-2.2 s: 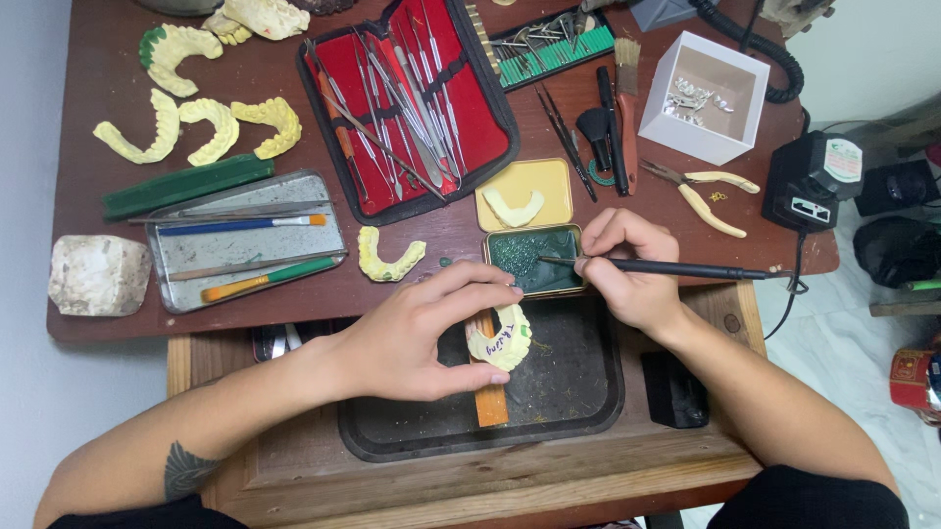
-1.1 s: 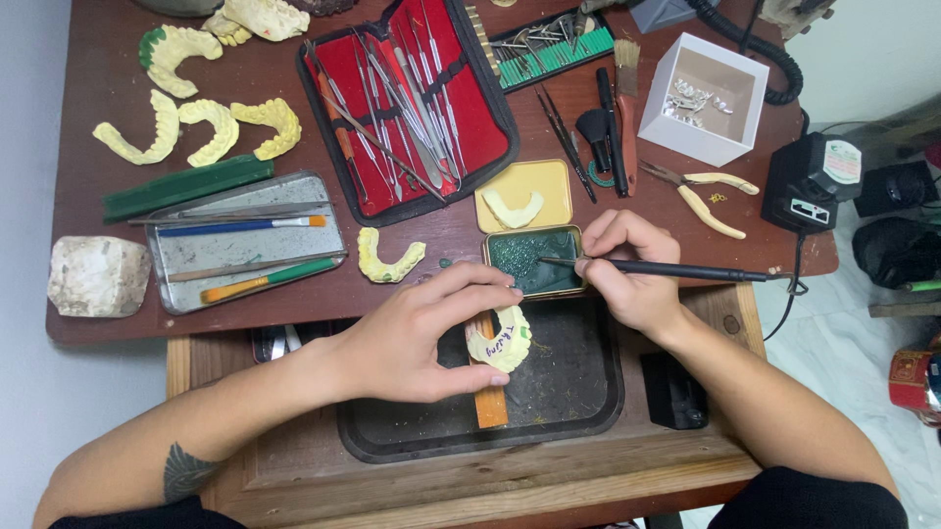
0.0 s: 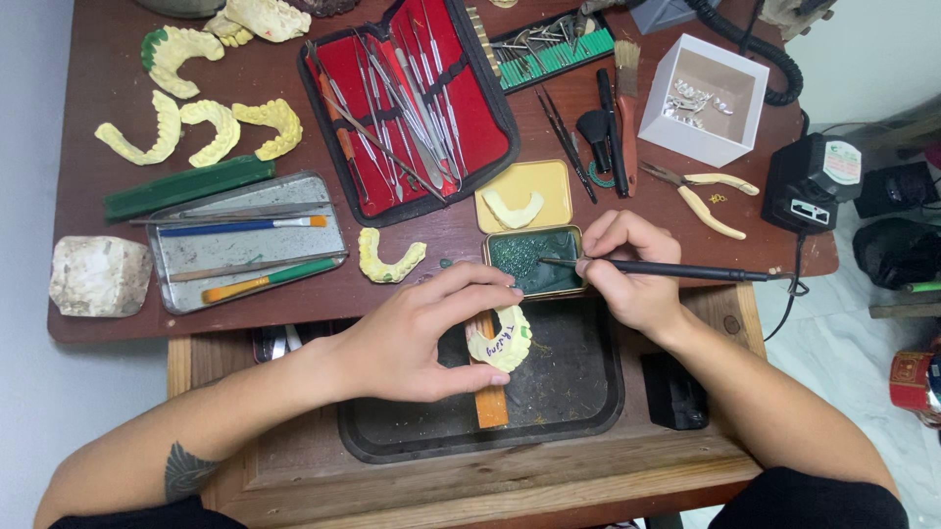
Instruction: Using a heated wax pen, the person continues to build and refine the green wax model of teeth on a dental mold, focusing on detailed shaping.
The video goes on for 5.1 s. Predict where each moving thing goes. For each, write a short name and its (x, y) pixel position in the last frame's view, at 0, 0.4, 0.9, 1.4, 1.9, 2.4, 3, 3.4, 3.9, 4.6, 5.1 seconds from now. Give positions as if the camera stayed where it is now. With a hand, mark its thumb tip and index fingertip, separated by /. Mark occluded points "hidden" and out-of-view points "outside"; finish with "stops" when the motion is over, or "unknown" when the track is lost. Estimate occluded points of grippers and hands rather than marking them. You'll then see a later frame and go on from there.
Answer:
yellow dental mold with handwriting and a green wax tooth: (506, 342) (506, 342) (495, 342) (469, 354) (475, 364) (476, 371) stops
black heated wax pen with metal tip: (665, 269) (669, 271) (706, 346) (683, 344) (683, 364) stops
left hand: (502, 379)/(514, 305) (503, 380)/(516, 304) (496, 391)/(497, 302) (474, 414)/(472, 303) (483, 416)/(471, 323) (486, 414)/(473, 335) (486, 419)/(470, 338) (483, 419)/(470, 338) (484, 421)/(471, 341) stops
right hand: (578, 257)/(593, 257) (586, 258)/(603, 259) (623, 352)/(648, 327) (606, 362)/(625, 335) (610, 390)/(623, 363) (602, 389)/(610, 367) stops

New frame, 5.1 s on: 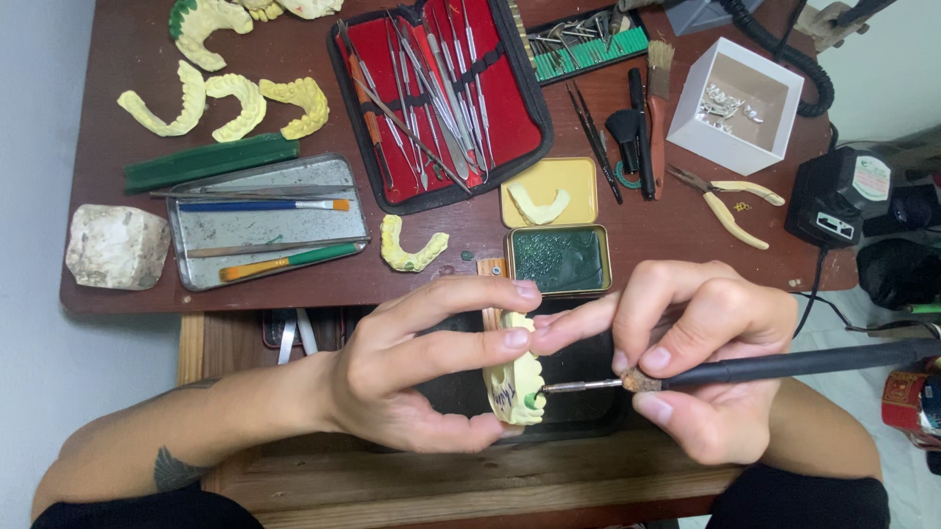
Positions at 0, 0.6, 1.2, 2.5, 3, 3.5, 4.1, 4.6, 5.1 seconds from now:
black heated wax pen with metal tip: (735, 369) (734, 370) (737, 370) (733, 377) (732, 378) (736, 375) (737, 374) (740, 375) (775, 346)
left hand: (515, 420)/(516, 341) (516, 414)/(515, 343) (516, 416)/(516, 341) (516, 419)/(516, 343) (515, 418)/(516, 343) (516, 419)/(516, 343) (516, 419)/(516, 343) (518, 419)/(518, 344) (514, 399)/(508, 342)
right hand: (645, 393)/(658, 372) (645, 393)/(661, 373) (648, 392)/(664, 371) (640, 398)/(659, 379) (640, 401)/(659, 382) (644, 397)/(661, 377) (644, 395)/(663, 375) (647, 396)/(667, 376) (693, 356)/(710, 330)

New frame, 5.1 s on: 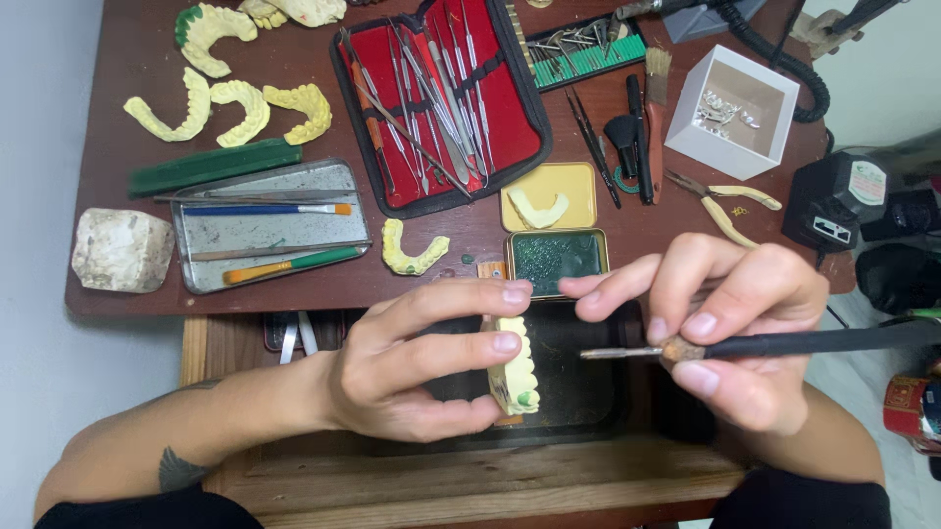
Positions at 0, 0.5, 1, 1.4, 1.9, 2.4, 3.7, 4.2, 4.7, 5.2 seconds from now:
yellow dental mold with handwriting and a green wax tooth: (513, 367) (490, 322) (492, 350) (495, 349) (520, 316) (521, 310) (521, 309) (520, 309) (501, 278) (495, 290)
black heated wax pen with metal tip: (767, 345) (729, 255) (698, 251) (695, 257) (686, 270) stops
left hand: (513, 399)/(507, 343) (510, 348)/(475, 309) (483, 370)/(507, 376) (496, 364)/(517, 374) (520, 323)/(527, 315) (524, 320)/(528, 307) (520, 320)/(527, 303) (520, 320)/(527, 303) (501, 297)/(505, 268) (507, 326)/(489, 256)
right hand: (688, 356)/(704, 330) (651, 257)/(672, 236) (622, 249)/(639, 232) (617, 253)/(633, 242) (605, 257)/(622, 250) (603, 252)/(621, 249) stops

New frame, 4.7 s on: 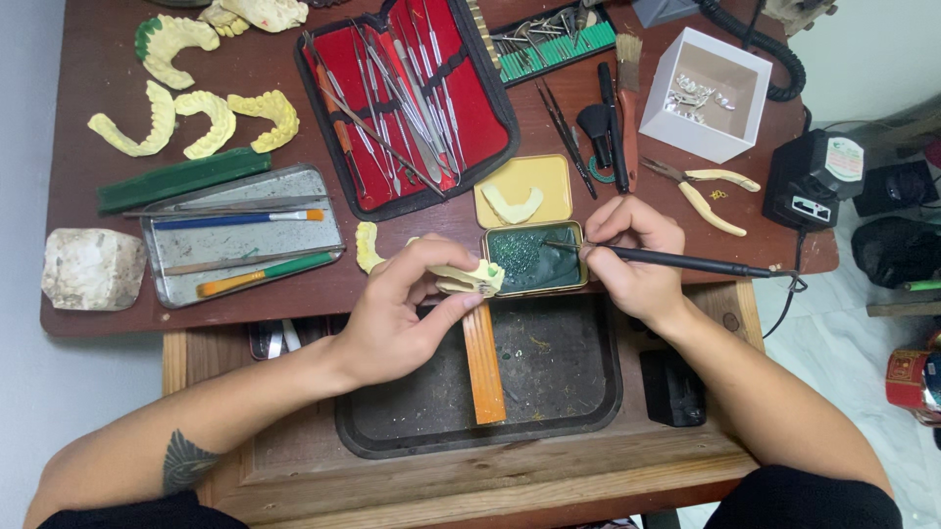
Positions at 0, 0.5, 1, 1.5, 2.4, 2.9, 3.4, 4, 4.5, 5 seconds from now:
yellow dental mold with handwriting and a green wax tooth: (473, 276) (469, 288) (492, 296) (499, 312) (500, 312) (500, 308) stops
left hand: (475, 295)/(476, 265) (483, 324)/(460, 254) (501, 338)/(493, 236) (503, 354)/(511, 261) (501, 352)/(514, 264) (499, 351)/(510, 264) (498, 347)/(509, 266) (505, 349)/(513, 270) stops

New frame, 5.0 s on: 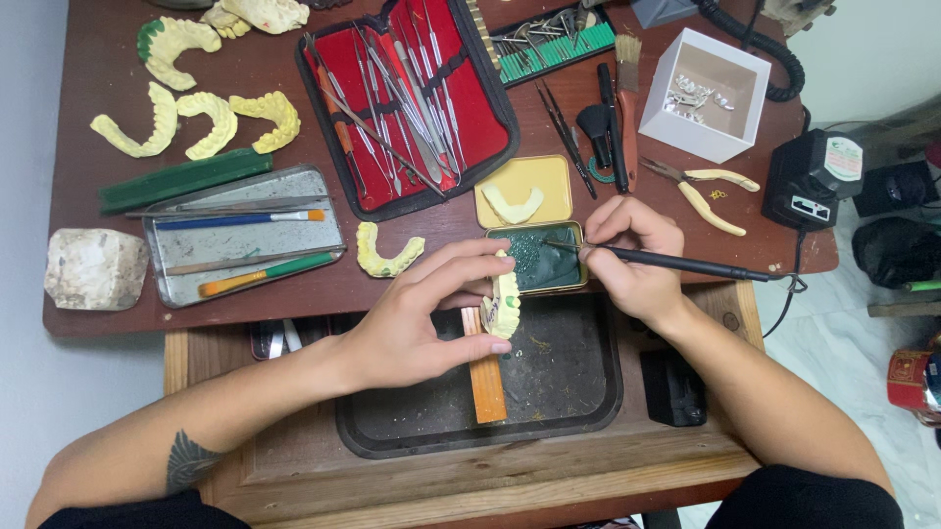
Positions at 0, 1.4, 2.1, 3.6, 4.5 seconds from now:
yellow dental mold with handwriting and a green wax tooth: (503, 301) (504, 301) (504, 302) (496, 306) (488, 356)
black heated wax pen with metal tip: (662, 260) (662, 258) (662, 259) (721, 316) (687, 330)
left hand: (509, 349)/(511, 267) (508, 349)/(512, 269) (508, 349)/(511, 270) (499, 361)/(504, 269) (489, 420)/(485, 303)
right hand: (581, 242)/(595, 243) (583, 241)/(597, 243) (581, 241)/(595, 242) (643, 323)/(657, 296) (612, 354)/(622, 334)

